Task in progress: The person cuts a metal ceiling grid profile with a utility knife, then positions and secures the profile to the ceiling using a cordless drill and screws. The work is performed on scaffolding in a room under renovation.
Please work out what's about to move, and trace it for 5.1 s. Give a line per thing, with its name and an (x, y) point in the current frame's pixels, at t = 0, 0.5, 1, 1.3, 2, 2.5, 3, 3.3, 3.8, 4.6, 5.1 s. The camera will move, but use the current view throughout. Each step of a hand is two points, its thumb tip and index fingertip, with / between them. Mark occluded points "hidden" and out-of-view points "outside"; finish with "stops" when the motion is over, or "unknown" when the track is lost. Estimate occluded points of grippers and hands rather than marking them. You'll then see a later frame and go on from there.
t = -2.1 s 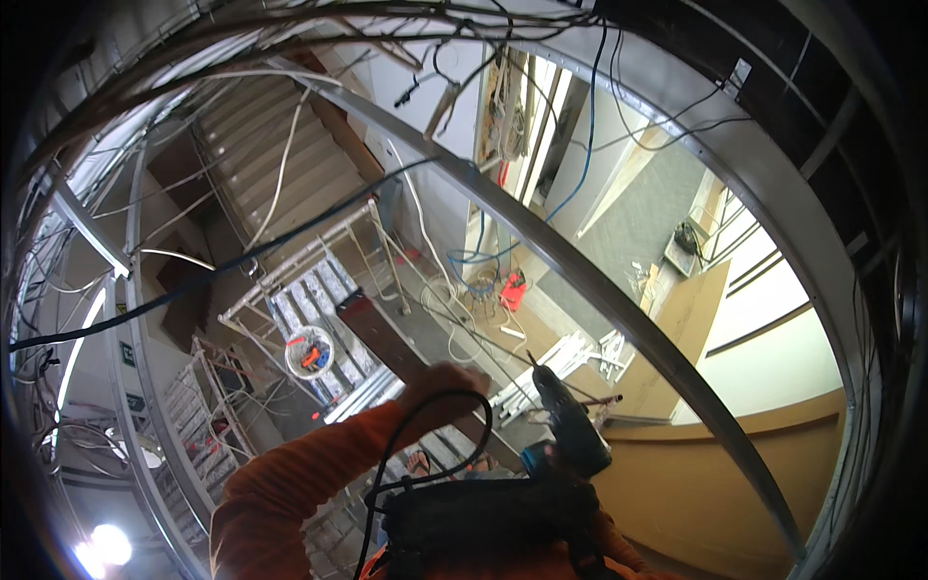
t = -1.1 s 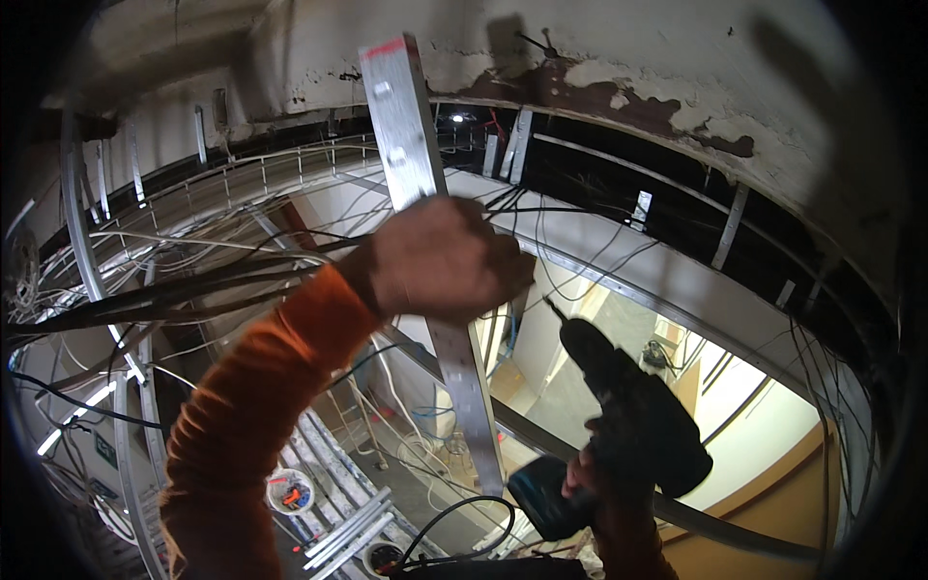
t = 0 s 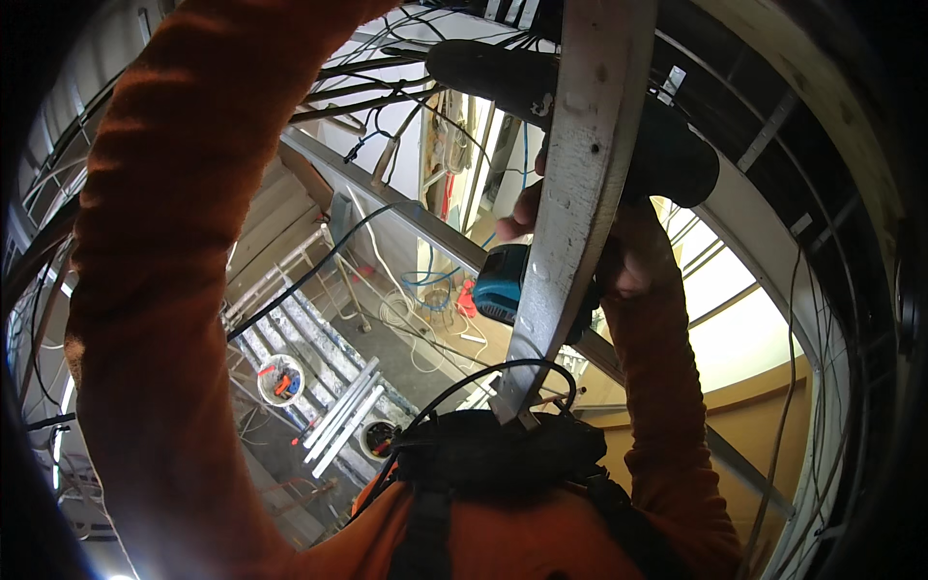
metal ceiling profile: (594, 130) (644, 159) (594, 101) (528, 89) outside (513, 43) (498, 63) (495, 65) outside (459, 27) (488, 83)
teal cordless drill: (616, 138) (692, 161) (669, 116) (610, 115) (596, 138) (663, 226) (654, 244) (656, 251) (709, 183) (737, 252) (687, 264)
right hand: (620, 199)/(540, 172) (670, 195)/(574, 139) (605, 165)/(588, 130) (533, 140)/(551, 115) (536, 146)/(540, 150) (614, 249)/(605, 234) (606, 260)/(601, 251) (608, 270)/(613, 236) (638, 182)/(646, 158) (665, 259)/(671, 226) (639, 294)/(634, 278)

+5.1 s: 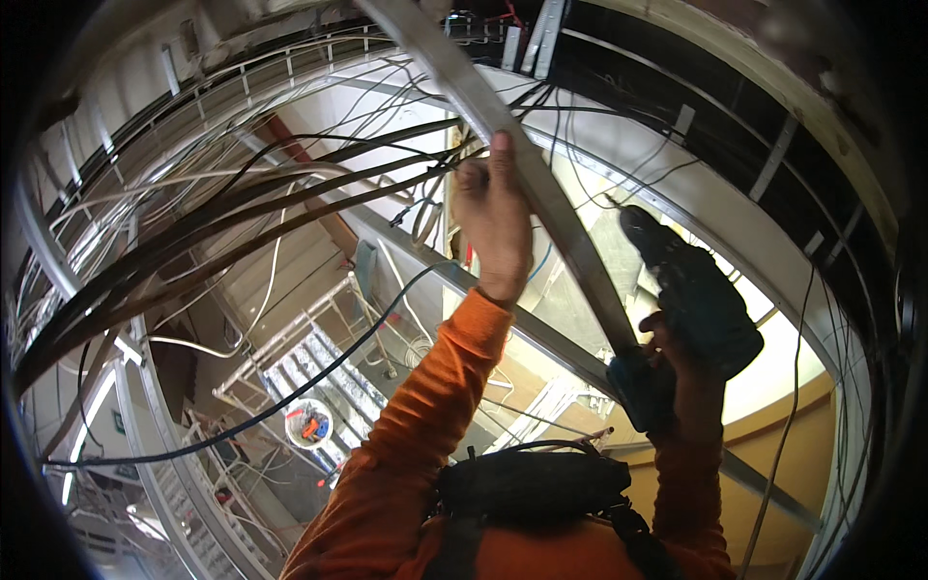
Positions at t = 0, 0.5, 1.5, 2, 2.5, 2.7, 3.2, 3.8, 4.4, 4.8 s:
metal ceiling profile: (515, 152) (699, 176) (818, 201) (681, 214) (629, 196) (643, 203) (646, 209) (649, 225) (654, 241) (663, 231)
teal cordless drill: (696, 304) (732, 340) (745, 363) (740, 273) (705, 250) (711, 260) (719, 266) (726, 242) (683, 273) (691, 270)
left hand: (496, 138)/(509, 172) (675, 164)/(663, 184) (807, 255)/(769, 246) (762, 88)/(732, 124) (557, 128)/(590, 134) (500, 254)/(523, 246) (497, 333)/(512, 322) (465, 342)/(471, 353) (439, 484)/(437, 480) (405, 540)/(403, 533)
right hand: (655, 335)/(650, 322) (717, 333)/(711, 295) (700, 350)/(687, 327) (677, 293)/(674, 263) (622, 266)/(628, 246) (649, 272)/(646, 255) (655, 271)/(652, 264) (672, 249)/(680, 221) (702, 231)/(691, 211) (689, 238)/(693, 217)

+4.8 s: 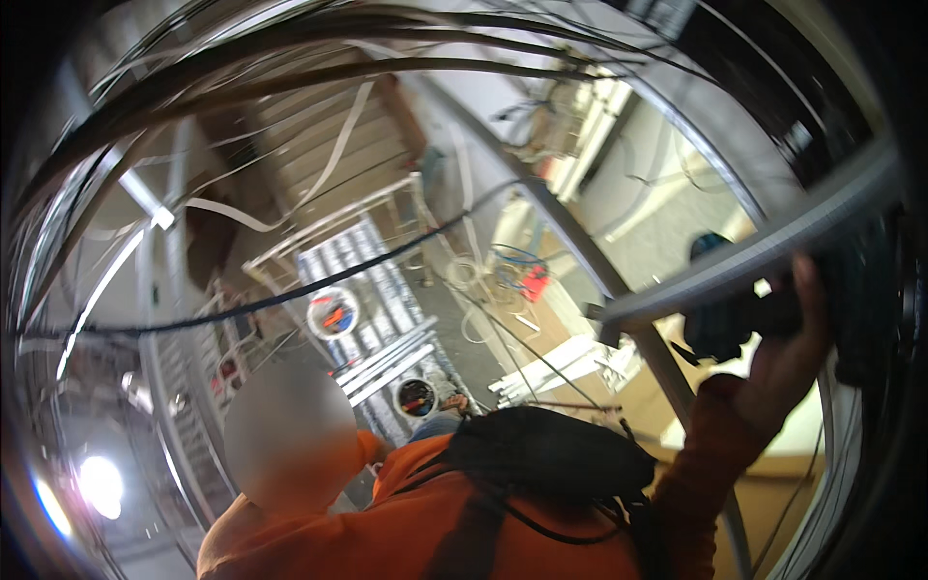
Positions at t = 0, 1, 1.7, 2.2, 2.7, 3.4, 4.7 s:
metal ceiling profile: (776, 249) (774, 195) (730, 149) (727, 135) (658, 403) (649, 472) (649, 472)
teal cordless drill: (790, 304) (836, 281) (788, 236) (777, 376) (739, 395) (754, 420) (750, 416)
left hand: (390, 460)/(390, 451) (388, 448)/(383, 450) (686, 223)/(677, 192) (698, 201)/(695, 263) (679, 356)/(679, 420) (689, 273)/(700, 254) (733, 237)/(730, 248)
right hand: (804, 272)/(809, 250) (780, 239)/(788, 216) (737, 190)/(748, 195) (743, 380)/(750, 353) (709, 386)/(723, 374) (713, 425)/(727, 403) (706, 426)/(716, 402)

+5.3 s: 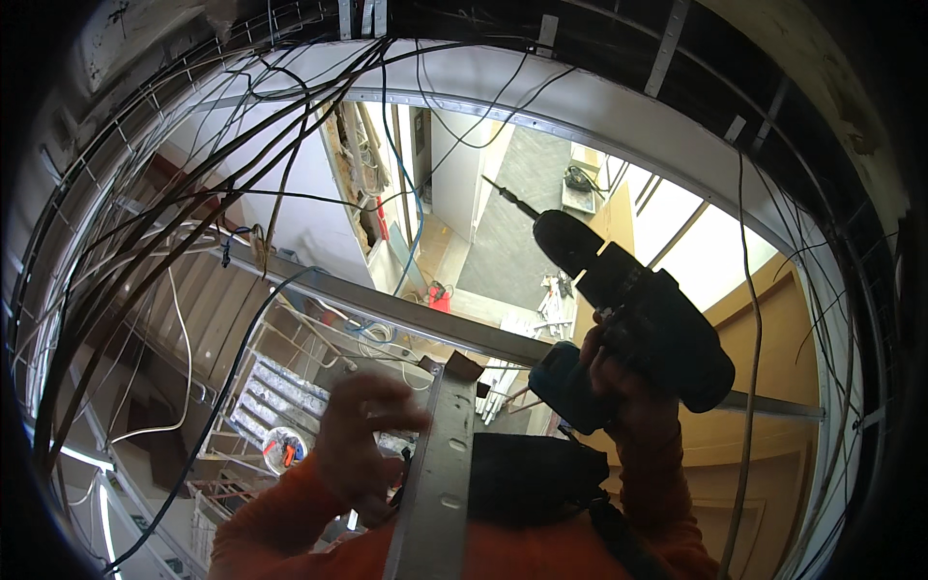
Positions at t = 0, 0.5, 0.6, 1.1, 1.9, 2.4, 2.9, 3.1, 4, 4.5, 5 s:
metal ceiling profile: (438, 493) (381, 491) (334, 467) (187, 114) (286, 119) (313, 160) (309, 169) (311, 169) (313, 171) (312, 172) (292, 182)
teal cordless drill: (645, 319) (626, 322) (621, 316) (613, 286) (593, 267) (517, 278) (471, 259) (458, 258) (464, 263) (468, 263) (475, 249)
small dark screw: (489, 181) (475, 187) (468, 184) (465, 169) (400, 200) (356, 271) (354, 282) (353, 283) (354, 283) hidden hidden
left hand: (411, 463)/(419, 424) (401, 503)/(383, 481) (321, 469)/(282, 420) (194, 172)/(251, 118) (339, 171)/(311, 138) (354, 210)/(330, 171) (344, 219)/(336, 186) (346, 216)/(337, 186) (346, 215)/(342, 200) (348, 215)/(341, 196) (333, 220)/(331, 204)
right hand: (614, 356)/(603, 320) (592, 355)/(586, 320) (590, 349)/(583, 322) (583, 350)/(577, 331) (573, 343)/(563, 293) (514, 334)/(502, 316) (478, 307)/(470, 298) (469, 303)/(459, 292) (470, 312)/(461, 298) (471, 308)/(464, 295) (479, 298)/(474, 300)

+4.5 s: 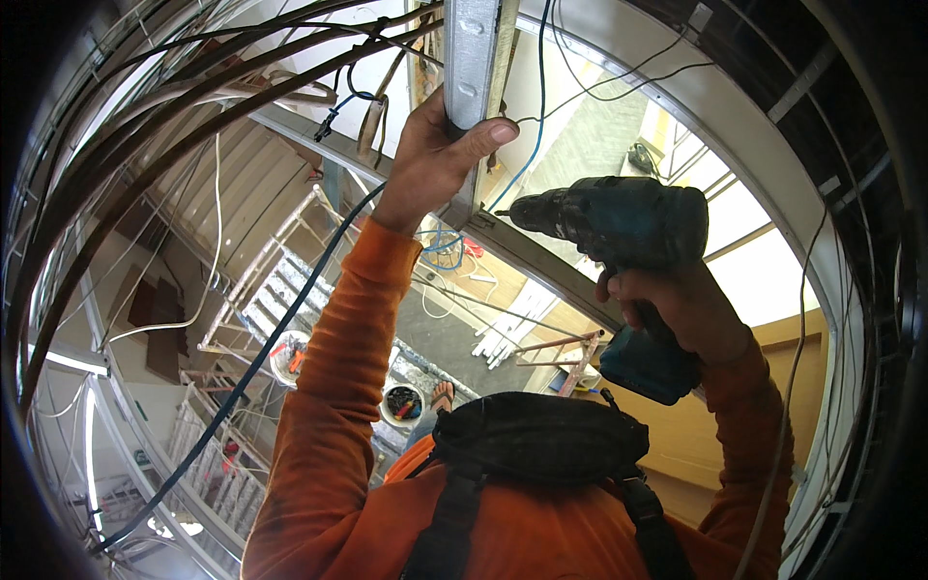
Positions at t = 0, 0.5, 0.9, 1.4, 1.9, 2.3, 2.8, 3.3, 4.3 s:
metal ceiling profile: (476, 65) (448, 68) (469, 118) (552, 168) (603, 227) (584, 309) (602, 303) (668, 297) (747, 269)
teal cordless drill: (626, 232) (641, 221) (672, 216) (722, 230) (608, 316) (583, 395) (607, 355) (667, 222) (689, 161)
left hand: (513, 131)/(503, 106) (496, 131)/(488, 110) (483, 109)/(498, 113) (529, 191)/(566, 194) (539, 299)/(557, 281) (513, 316)/(549, 299) (394, 442)/(390, 445) (415, 513)/(414, 514) (400, 507)/(397, 502)
right hand: (621, 283)/(606, 263) (633, 275)/(619, 273) (659, 269)/(643, 244) (766, 169)/(677, 120) (754, 214)/(589, 62) (597, 120)/(587, 206) (671, 337)/(539, 118) (722, 263)/(635, 164) (781, 273)/(639, 163)

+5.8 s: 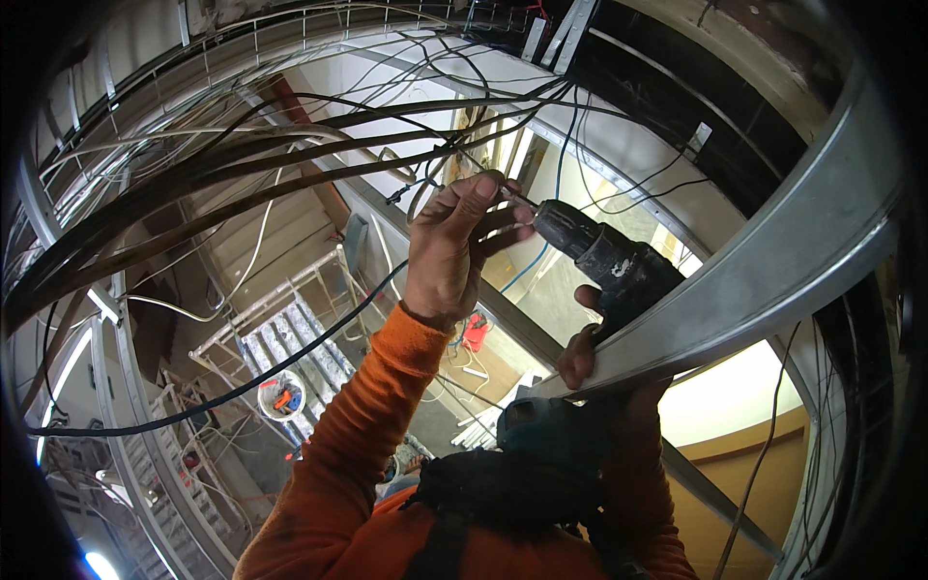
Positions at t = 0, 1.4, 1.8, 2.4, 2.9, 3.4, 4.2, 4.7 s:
metal ceiling profile: (740, 297) (591, 209) (539, 198) (508, 191) (480, 190) (487, 191) (490, 168) (498, 116)
teal cordless drill: (624, 275) (654, 284) (677, 296) (609, 319) (581, 305) (575, 299) (566, 280) (567, 277)
small dark screw: (505, 190) hidden (569, 184) (494, 294) (476, 289) (476, 290) (475, 290) hidden
left hand: (484, 180)/(504, 186) (643, 4)/(697, 85) (713, 3)/outside outside outside outside (506, 109)/(502, 110) (490, 150)/(500, 151)
right hand: (685, 348)/(586, 293) (660, 335)/(617, 263) (676, 329)/(646, 282) (605, 371)/(587, 336) (580, 356)/(560, 326) (574, 349)/(556, 325) (568, 333)/(548, 311) (567, 325)/(551, 305)

